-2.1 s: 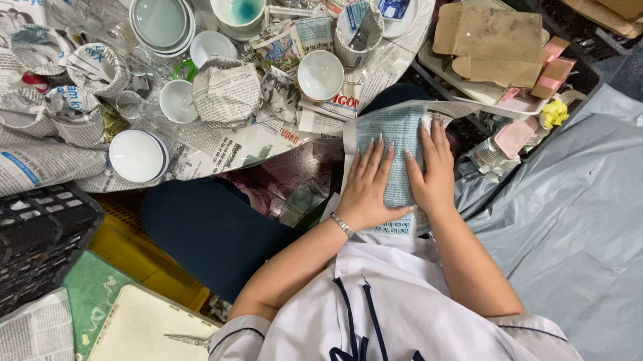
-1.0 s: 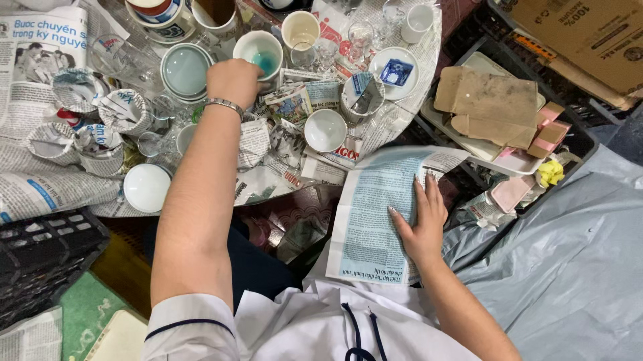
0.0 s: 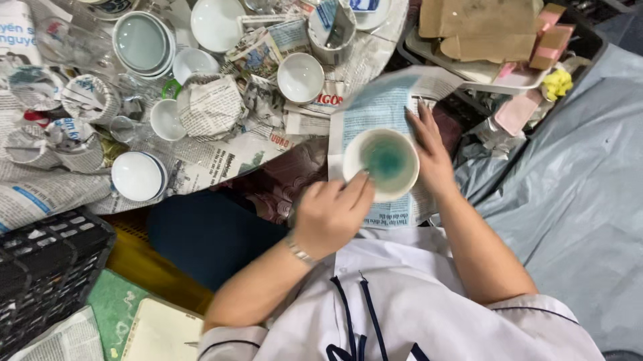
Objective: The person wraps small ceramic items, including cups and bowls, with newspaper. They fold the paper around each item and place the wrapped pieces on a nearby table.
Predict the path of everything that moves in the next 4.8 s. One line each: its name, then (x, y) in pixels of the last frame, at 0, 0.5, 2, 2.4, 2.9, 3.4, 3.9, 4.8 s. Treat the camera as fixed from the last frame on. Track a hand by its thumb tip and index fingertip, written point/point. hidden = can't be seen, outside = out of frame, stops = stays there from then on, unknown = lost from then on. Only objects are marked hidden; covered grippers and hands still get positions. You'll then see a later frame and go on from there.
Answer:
white ceramic cup with teal center: (381, 165) (408, 173) (417, 183) (418, 188) (416, 174) (416, 178) (408, 182) hidden
newspaper sheet with blue panel: (387, 125) (400, 141) (451, 159) (422, 163) (431, 148) (420, 151) (408, 167) (405, 149)
left hand: (360, 196)/(367, 182) (390, 201)/(393, 191) (402, 213)/(408, 203) (413, 239)/(405, 206) (404, 205)/(404, 186) (409, 209)/(413, 194) (397, 205)/(408, 194) (395, 205)/(400, 201)
right hand: (406, 143)/(410, 114) (440, 223)/(433, 215) (452, 209)/(462, 188) (432, 205)/(436, 197) (417, 182)/(427, 176) (440, 187)/(457, 174) (439, 182)/(430, 174) (436, 200)/(419, 183)

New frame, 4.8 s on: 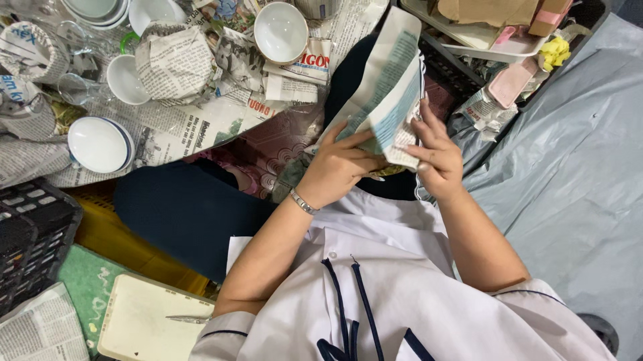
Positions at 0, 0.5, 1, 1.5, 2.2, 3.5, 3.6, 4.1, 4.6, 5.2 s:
newspaper sheet with blue panel: (387, 105) (392, 108) (394, 111) (399, 113) (384, 122) (391, 135) (379, 147) (386, 185) (375, 191) (350, 179)
left hand: (375, 168)/(381, 164) (369, 159)/(374, 156) (373, 164)/(366, 166) (367, 155)/(371, 154) (351, 143)/(359, 134) (369, 170)/(377, 161) (369, 171)/(373, 162) (374, 209)/(374, 194) (370, 222)/(355, 171) (336, 172)/(350, 140)
right hand: (419, 162)/(401, 144) (398, 161)/(398, 147) (405, 172)/(392, 162) (398, 171)/(399, 166) (383, 182)/(374, 173) (403, 139)/(399, 107) (397, 146)/(382, 122) (412, 168)/(388, 176) (398, 191)/(412, 194) (351, 229)/(367, 215)

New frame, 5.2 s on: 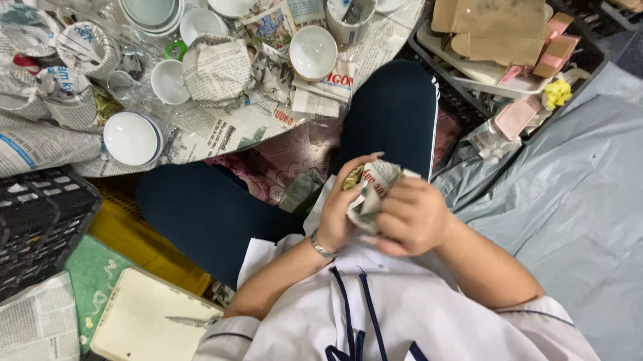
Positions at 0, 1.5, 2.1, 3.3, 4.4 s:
newspaper sheet with blue panel: (372, 191) (337, 182) (359, 170) (349, 167) (349, 190)
left hand: (358, 184)/(372, 156) (306, 155)/(330, 136) (354, 220)/(354, 162) (370, 193)/(360, 168) (359, 240)/(359, 207)
right hand: (370, 237)/(387, 225) (332, 199)/(322, 159) (388, 138)/(360, 138) (370, 130)/(346, 140) (346, 173)/(339, 173)

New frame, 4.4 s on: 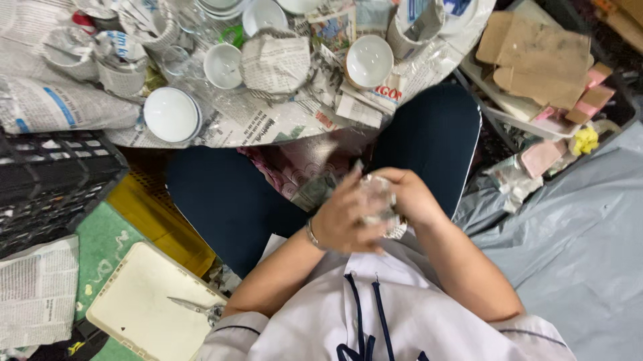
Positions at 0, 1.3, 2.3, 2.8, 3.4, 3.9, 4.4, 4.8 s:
newspaper sheet with blue panel: (379, 204) (357, 213) (293, 117) (174, 81) outside outside outside outside
left hand: (386, 255)/(394, 223) (322, 202)/(324, 214) (216, 101)/(234, 111) (84, 100)/(91, 60) (64, 56)/(79, 38) (62, 52)/(85, 37) (168, 37)/(174, 32) (355, 150)/(347, 136)
right hand: (375, 185)/(368, 184) (355, 207)/(368, 215) (254, 86)/(275, 109) (128, 78)/(112, 64) outside outside outside (342, 7)/outside

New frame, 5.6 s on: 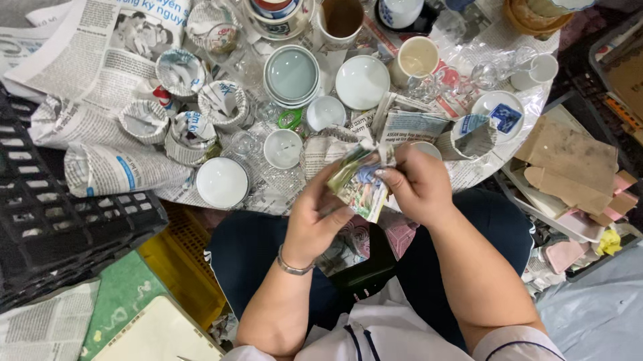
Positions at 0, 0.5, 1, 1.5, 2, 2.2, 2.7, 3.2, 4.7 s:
newspaper sheet with color photo: (362, 180) (353, 174) (361, 178) (347, 177) (358, 166) (368, 164) (351, 176) (328, 164) (339, 157)
left hand: (355, 208)/(341, 158) (344, 187)/(340, 181) (334, 179)/(334, 166) (283, 194)/(315, 163) (329, 198)/(271, 161) (322, 195)/(322, 194) (321, 198)/(326, 185) (285, 177)/(272, 161) (258, 175)/(266, 155)
right hand: (380, 173)/(394, 170) (387, 158)/(387, 166) (395, 209)/(389, 176) (397, 164)/(395, 145) (402, 149)/(399, 138) (412, 144)/(410, 132) (400, 161)/(401, 146) (400, 211)/(390, 198) (416, 185)/(433, 193)

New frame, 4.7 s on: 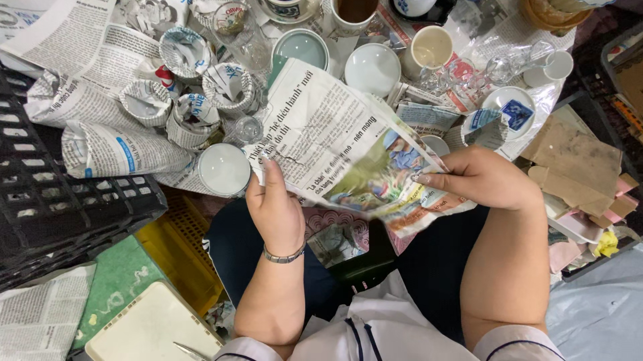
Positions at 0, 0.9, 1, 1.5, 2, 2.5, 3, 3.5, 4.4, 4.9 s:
newspaper sheet with color photo: (347, 150) (399, 100) (467, 97) (426, 101) (250, 145) (58, 184) (37, 184) (60, 165) (437, 237) (467, 309)
small clear glass: (246, 131) (246, 131) (246, 131) (246, 131) (256, 139) (265, 147) (270, 124) (324, 158) (432, 286) hidden
left hand: (266, 164)/(275, 144) (258, 187)/(277, 133) (267, 182)/(287, 137) (322, 185)/(333, 152) (293, 171)/(279, 151) (171, 177)/(166, 157) (149, 178)/(149, 156) (170, 172)/(168, 150) (432, 281)/(437, 266) (412, 262)/(416, 241)
right hand: (425, 181)/(441, 190) (485, 118)/(474, 116) (528, 106)/(507, 98) (457, 145)/(455, 153) (412, 150)/(403, 146) (266, 169)/(256, 148) (269, 138)/(269, 135) (346, 179)/(342, 165) (448, 301)/(446, 289) (461, 295)/(460, 282)

